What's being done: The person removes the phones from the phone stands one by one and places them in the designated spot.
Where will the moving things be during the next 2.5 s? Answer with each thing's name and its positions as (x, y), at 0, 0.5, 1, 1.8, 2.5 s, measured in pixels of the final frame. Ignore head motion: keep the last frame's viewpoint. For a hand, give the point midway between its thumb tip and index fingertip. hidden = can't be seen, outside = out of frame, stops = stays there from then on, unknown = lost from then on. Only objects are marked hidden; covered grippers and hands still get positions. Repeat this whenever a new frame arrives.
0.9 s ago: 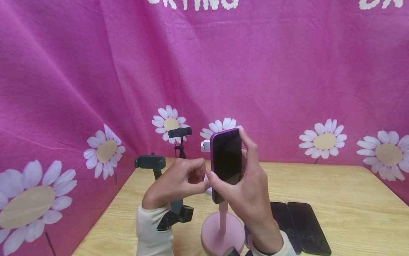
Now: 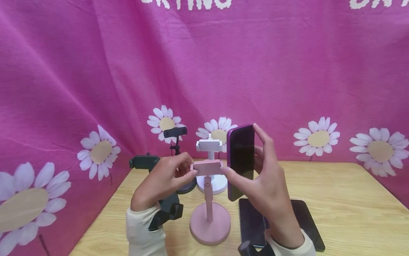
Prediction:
phone with purple case: (241, 161) (297, 171) (325, 196) (329, 221) hidden
left hand: (199, 171) (187, 163) (184, 159) (184, 159) unknown
right hand: (240, 148) (293, 153) (320, 184) (318, 214) unknown

